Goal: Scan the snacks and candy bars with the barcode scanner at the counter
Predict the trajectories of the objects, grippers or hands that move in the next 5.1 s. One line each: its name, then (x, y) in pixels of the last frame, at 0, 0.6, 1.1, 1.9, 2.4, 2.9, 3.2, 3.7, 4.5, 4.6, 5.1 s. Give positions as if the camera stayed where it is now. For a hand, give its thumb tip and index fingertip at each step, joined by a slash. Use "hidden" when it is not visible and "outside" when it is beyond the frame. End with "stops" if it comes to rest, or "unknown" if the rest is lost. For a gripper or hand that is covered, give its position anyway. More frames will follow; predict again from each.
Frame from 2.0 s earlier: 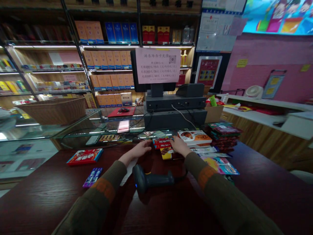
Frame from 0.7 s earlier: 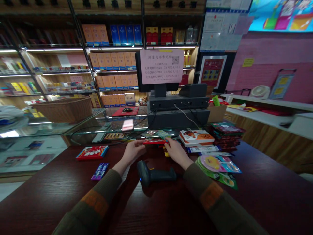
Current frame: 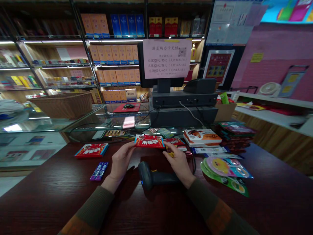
red snack box: (149, 142) (151, 146) (154, 148) (151, 151) (150, 150) (149, 150) (149, 150) (142, 145) (132, 141) stops
black handheld barcode scanner: (154, 178) (154, 178) (154, 178) (154, 178) (154, 178) (154, 178) (154, 178) (154, 178) (154, 170) stops
left hand: (135, 148)/(136, 144) (136, 147)/(137, 145) (142, 153)/(140, 138) (140, 158)/(139, 139) (139, 159)/(140, 141) (139, 159)/(139, 141) (139, 159)/(139, 140) (133, 153)/(133, 138) (123, 150)/(121, 135) stops
right hand: (165, 151)/(163, 143) (167, 147)/(164, 145) (169, 143)/(167, 142) (165, 144)/(164, 144) (162, 149)/(161, 138) (163, 158)/(157, 140) (163, 157)/(157, 140) (159, 180)/(153, 154) (160, 176)/(154, 165) (159, 176)/(154, 164) (157, 177)/(154, 166)

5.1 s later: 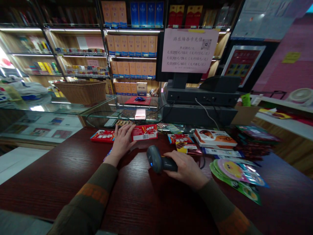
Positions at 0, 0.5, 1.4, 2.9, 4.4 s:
red snack box: (144, 133) (144, 132) (144, 132) (151, 136) (143, 128)
left hand: (135, 140)/(135, 125) (135, 139)/(135, 125) (134, 139)/(133, 125) (140, 140)/(142, 128) (130, 130)/(131, 129)
right hand: (166, 169)/(164, 158) (166, 170)/(165, 161) (167, 174)/(162, 154) (165, 129)/(163, 136) (153, 137)/(160, 125)

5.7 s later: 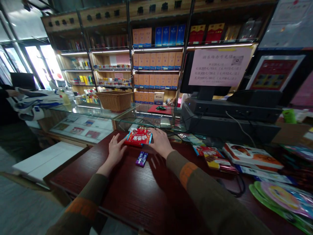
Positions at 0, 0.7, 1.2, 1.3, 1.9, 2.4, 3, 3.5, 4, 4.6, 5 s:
left hand: (124, 145)/(126, 138) (121, 146)/(123, 139) (120, 146)/(122, 139) (119, 146)/(122, 139) (119, 146)/(122, 139) (119, 146)/(121, 137) (129, 145)/(133, 137) (147, 145)/(152, 139) unknown
right hand: (150, 143)/(149, 130) (143, 147)/(144, 134) (142, 146)/(144, 134) (142, 146)/(144, 134) (142, 146)/(143, 134) (143, 145)/(144, 132) (155, 144)/(155, 135) (175, 148)/(172, 140) (198, 154)/(193, 145) (229, 155)/(225, 146) (228, 155)/(224, 149)

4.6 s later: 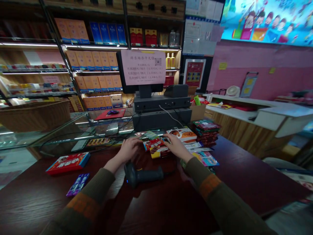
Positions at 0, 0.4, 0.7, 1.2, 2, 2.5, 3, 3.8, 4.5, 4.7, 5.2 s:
red snack box: (156, 144) (156, 144) (155, 143) (154, 144) (151, 138) (144, 139) (134, 147) (131, 151) (135, 149) (135, 151) (136, 152)
left hand: (135, 147)/(142, 143) (147, 150)/(150, 146) (148, 151)/(151, 147) (148, 152)/(151, 149) (142, 140)/(144, 139) (131, 150)/(133, 142) (119, 157)/(121, 151) (113, 154)/(115, 150) (121, 159)/(116, 142) (121, 159)/(117, 142) (123, 161)/(122, 145)

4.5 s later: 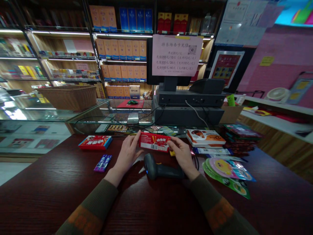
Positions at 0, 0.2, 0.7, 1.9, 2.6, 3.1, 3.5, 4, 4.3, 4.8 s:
red snack box: (155, 142) (154, 143) (155, 145) (144, 138) (139, 137) (139, 137) (138, 137) (139, 136) (140, 137) (145, 139)
left hand: (142, 149)/(139, 131) (141, 148)/(141, 132) (143, 151)/(145, 136) (133, 146)/(134, 133) (128, 144)/(129, 131) (127, 144)/(129, 131) (127, 145)/(128, 130) (127, 144)/(128, 130) (129, 145)/(130, 131) (131, 145)/(133, 132)
right hand: (168, 141)/(167, 138) (167, 142)/(166, 139) (169, 142)/(168, 136) (162, 182)/(157, 156) (160, 173)/(157, 161) (160, 175)/(157, 166) (161, 174)/(155, 157) (160, 181)/(155, 160) (165, 148)/(161, 146) (161, 132)/(158, 139)

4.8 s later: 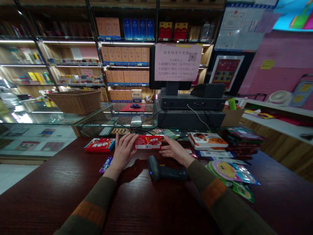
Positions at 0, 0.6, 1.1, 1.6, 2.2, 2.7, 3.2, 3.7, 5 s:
red snack box: (148, 142) (149, 142) (142, 138) (126, 138) (101, 141) (97, 141) stops
left hand: (135, 147)/(137, 135) (135, 146)/(137, 135) (126, 139)/(125, 133) (111, 141)/(111, 137) (87, 147)/(89, 142) (82, 154)/(86, 142) (81, 157)/(86, 143) (82, 157)/(86, 143) (115, 147)/(121, 137)
right hand: (164, 135)/(161, 141) (161, 137)/(163, 141) (152, 145)/(158, 134) (137, 147)/(139, 131) (115, 148)/(115, 135) (109, 148)/(110, 136) (109, 149)/(109, 136) (109, 149)/(109, 135) (142, 145)/(139, 138)

